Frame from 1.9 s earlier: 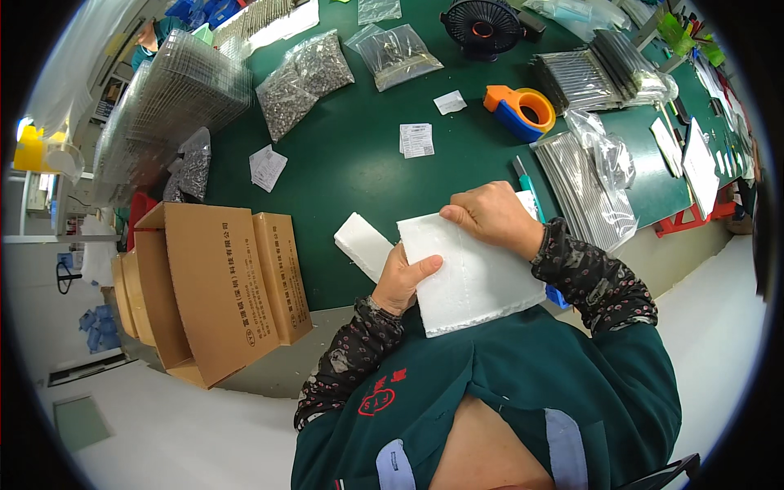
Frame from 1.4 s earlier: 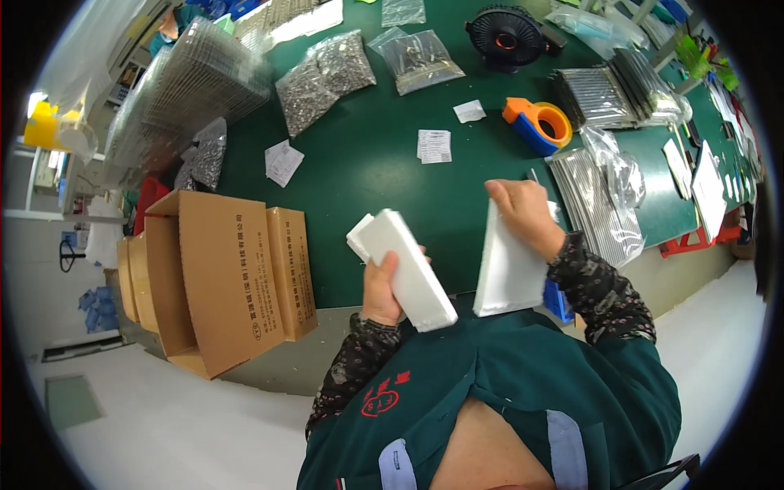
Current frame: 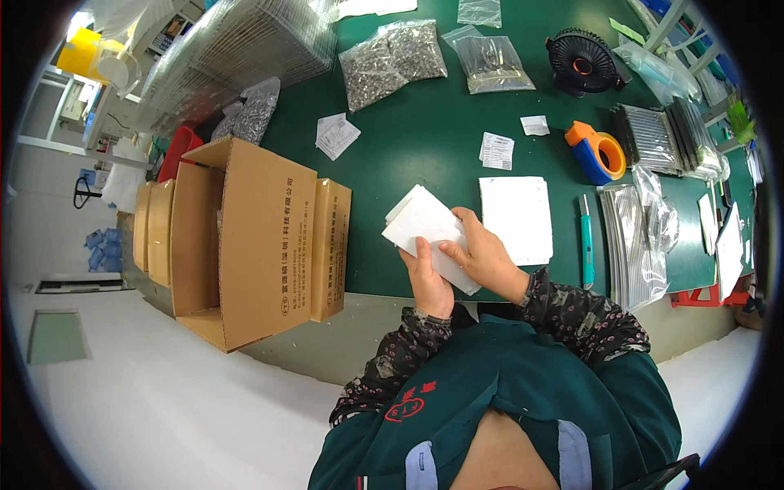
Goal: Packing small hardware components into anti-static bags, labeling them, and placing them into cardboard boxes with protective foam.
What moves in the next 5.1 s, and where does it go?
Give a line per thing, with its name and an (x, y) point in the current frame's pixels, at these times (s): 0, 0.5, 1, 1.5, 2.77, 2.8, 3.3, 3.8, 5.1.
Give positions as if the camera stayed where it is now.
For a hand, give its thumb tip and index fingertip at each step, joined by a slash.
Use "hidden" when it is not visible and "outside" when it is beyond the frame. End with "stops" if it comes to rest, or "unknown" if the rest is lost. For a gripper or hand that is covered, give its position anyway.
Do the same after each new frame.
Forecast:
teal utility knife: (587, 243) (587, 243) (587, 243) (586, 223) (437, 193) (436, 192) (416, 180) (420, 185) (531, 219)
white foam strip: (416, 220) (452, 262) (437, 239) (410, 233) stops
white foam strip: (431, 240) (442, 252) (434, 231) (417, 214) (400, 194) (400, 194) (400, 194) (400, 194) (463, 221)
left hand: (414, 239)/(414, 225) (440, 274)/(427, 239) (436, 250)/(423, 222) (437, 235)/(408, 190) (421, 200)/(396, 171) (423, 200)/(397, 171) (425, 200)/(400, 174) (425, 201)/(398, 174) (458, 240)/(464, 198)
right hand: (442, 245)/(456, 212) (459, 261)/(448, 228) (462, 241)/(451, 213) (584, 242)/(603, 224) (472, 222)/(458, 192) (470, 219)/(452, 186) (455, 210)/(433, 176) (456, 217)/(432, 181) (476, 196)/(482, 192)

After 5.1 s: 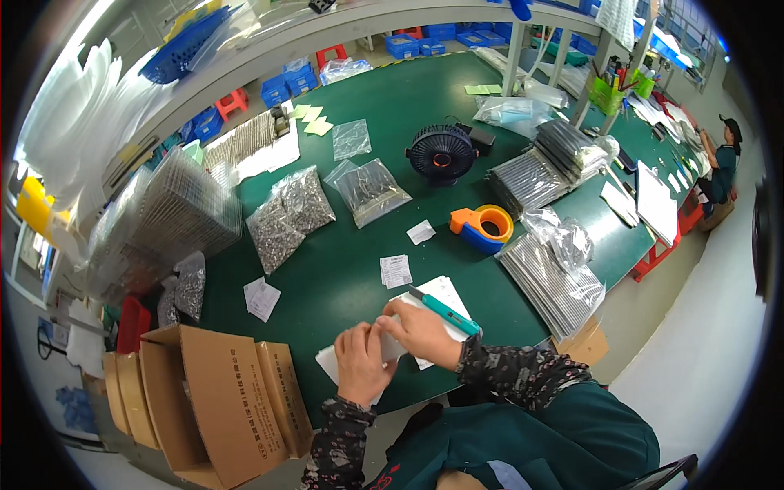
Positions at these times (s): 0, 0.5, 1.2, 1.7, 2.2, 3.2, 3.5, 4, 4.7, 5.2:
teal utility knife: (447, 312) (447, 312) (447, 312) (447, 312) (437, 310) (385, 332) (389, 335) (421, 308) (445, 318) (445, 318)
white foam strip: (333, 363) (333, 363) (333, 363) (333, 363) (353, 350) (367, 347) (367, 347) (367, 347) (394, 358) (373, 344)
white foam strip: (385, 343) (385, 354) (359, 342) (316, 342) stops
small white foam piece: hidden hidden (401, 311) (433, 266) (426, 268) stops
left hand: (387, 360)/(375, 326) (390, 370)/(374, 338) (376, 354)/(350, 322) (363, 351)/(326, 328) (386, 366)/(352, 338) (387, 364)/(354, 335) (386, 363)/(354, 335) (383, 365)/(352, 336) (401, 378)/(374, 343) (385, 360)/(347, 328)
right hand: (384, 321)/(391, 314) (377, 316)/(384, 327) (394, 279)/(391, 300) (436, 270)/(444, 250) (449, 329)/(446, 305) (410, 344)/(387, 324) (426, 350)/(394, 329) (450, 332)/(428, 310) (395, 314)/(403, 329) (420, 274)/(415, 294)

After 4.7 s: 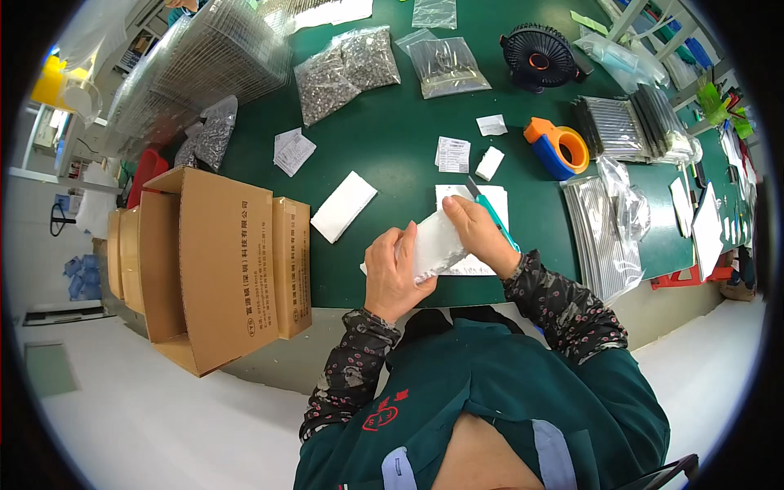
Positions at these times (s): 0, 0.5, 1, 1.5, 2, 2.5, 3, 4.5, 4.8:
white foam strip: (425, 249) (406, 226) (353, 198) (403, 190) (370, 177) (154, 218) (235, 205) (220, 219) (220, 219)
white foam strip: (343, 206) (343, 206) (343, 206) (384, 191) (355, 170) (166, 198) (241, 194) (218, 212) (218, 212)
small white foam piece: hidden (472, 198) (518, 167) (510, 166) stops
left hand: (426, 273)/(412, 225) (414, 248)/(385, 200) (364, 221)/(335, 177) (433, 211)/(363, 180) (384, 304)/(310, 255) (178, 366)/(155, 363) (168, 363)/(152, 357) (235, 232)/(232, 214) (225, 235)/(223, 214)
right hand: (444, 200)/(445, 220) (481, 167)/(467, 186) (531, 172)/(541, 159) (417, 231)/(422, 180) (379, 182)/(363, 138) (172, 212)/(157, 193) (230, 219)/(237, 192) (443, 195)/(437, 192) (508, 161)/(511, 157)

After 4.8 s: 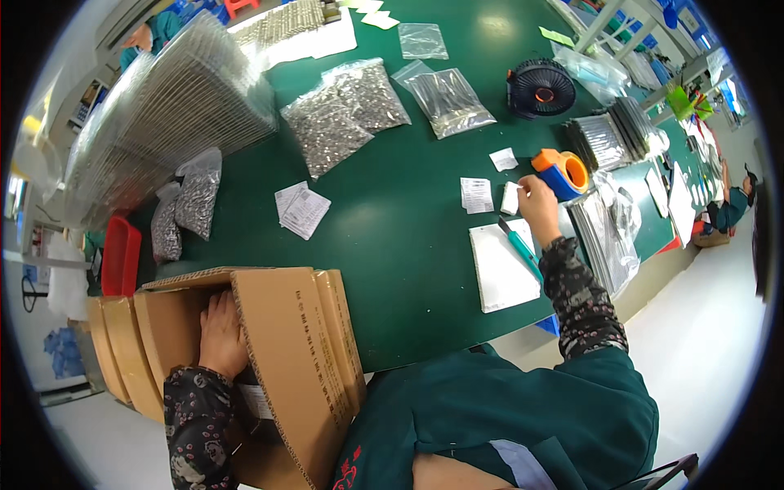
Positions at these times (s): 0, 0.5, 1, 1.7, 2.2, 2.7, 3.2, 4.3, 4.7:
small white foam piece: (510, 198) (502, 189) (252, 231) hidden hidden hidden hidden hidden hidden
small white foam piece: (523, 194) (512, 185) (307, 233) hidden hidden hidden hidden hidden hidden
left hand: (249, 322)/(238, 296) (239, 329)/(226, 303) (259, 292)/(242, 279) (218, 252)/(244, 253) (231, 240)/(256, 244) (249, 257)/(253, 253) (246, 253)/(252, 244) (240, 276)/(244, 262) (221, 305)/(226, 298)
right hand: (519, 189)/(520, 185) (495, 200)/(522, 175) (344, 265)/(288, 155) (259, 299)/(230, 276) (238, 279)/(228, 271) (278, 279)/(273, 267) (254, 272)/(254, 264) (240, 276)/(229, 270) (222, 278)/(223, 270)

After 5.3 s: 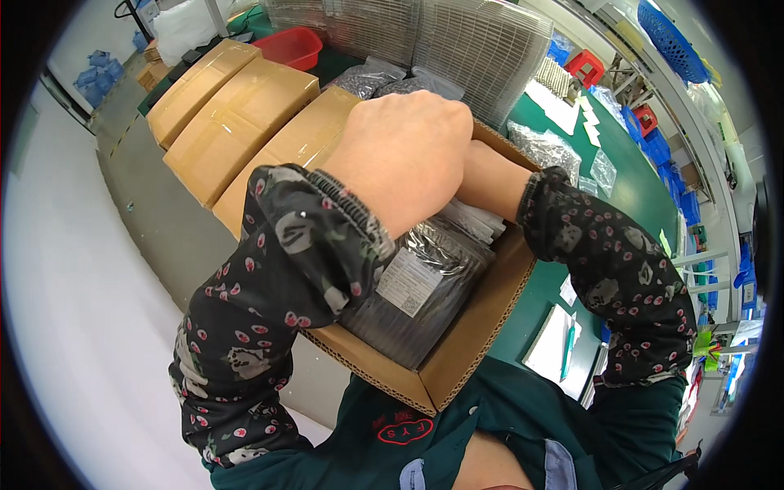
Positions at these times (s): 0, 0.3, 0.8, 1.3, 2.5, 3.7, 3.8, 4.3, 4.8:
large white foam sheet: (551, 345) (551, 345) (551, 345) (551, 345) (551, 345) (542, 325) stops
teal utility knife: (568, 348) (568, 348) (568, 348) (568, 348) (562, 338) (549, 343) (537, 335) (535, 320) (533, 328)
left hand: (445, 142)/(431, 142) (449, 160)/(436, 154) (451, 214)/(463, 209) (436, 208)/(472, 194) (367, 389)/(368, 378) (506, 303)/(504, 290) (502, 301)/(498, 293) stops
right hand: (443, 174)/(443, 175) (473, 172)/(474, 170) (569, 261)/(572, 250) (522, 332)/(521, 324) (549, 349)/(562, 346) (540, 368)/(549, 350) (528, 362)/(540, 333) (529, 351)/(539, 320) (526, 361)/(538, 329)

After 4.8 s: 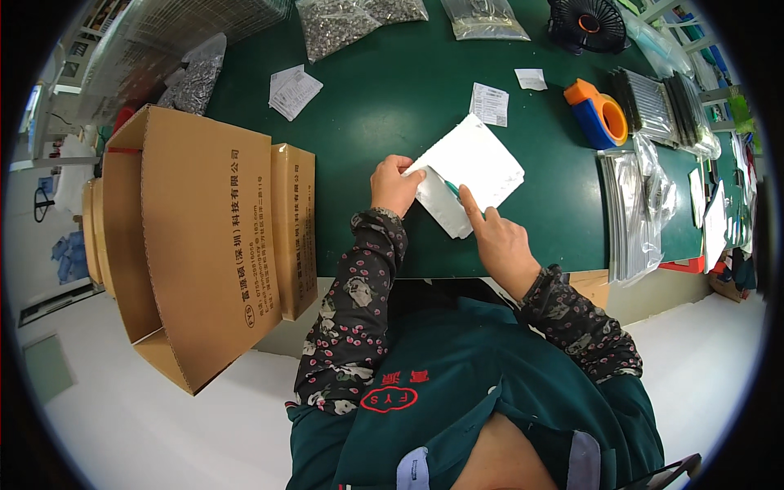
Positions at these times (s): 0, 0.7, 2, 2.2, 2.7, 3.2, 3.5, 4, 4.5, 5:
large white foam sheet: (466, 175) (466, 175) (475, 251) (471, 252) (506, 214) (499, 217) stops
teal utility knife: (454, 190) (525, 234) (566, 216) stops
white foam strip: hidden hidden hidden hidden (411, 226) (292, 278) (103, 190) (194, 169) (208, 170) hidden
left hand: (420, 173)/(408, 165) (412, 171)/(405, 163) (432, 208)/(438, 200) (427, 210)/(435, 203) (365, 185)/(381, 179) (232, 355)/(169, 273) (97, 360)/(64, 336) (179, 213)/(171, 178) (233, 206)/(213, 150) unknown
right hand: (486, 232)/(468, 187) (544, 271)/(538, 233) (510, 232)/(492, 221) (504, 233)/(486, 225) (516, 196)/(514, 181) (405, 272)/(353, 194) (118, 158)/(93, 137) (219, 155)/(215, 135) (165, 135)/(140, 121) (169, 132)/(145, 112)

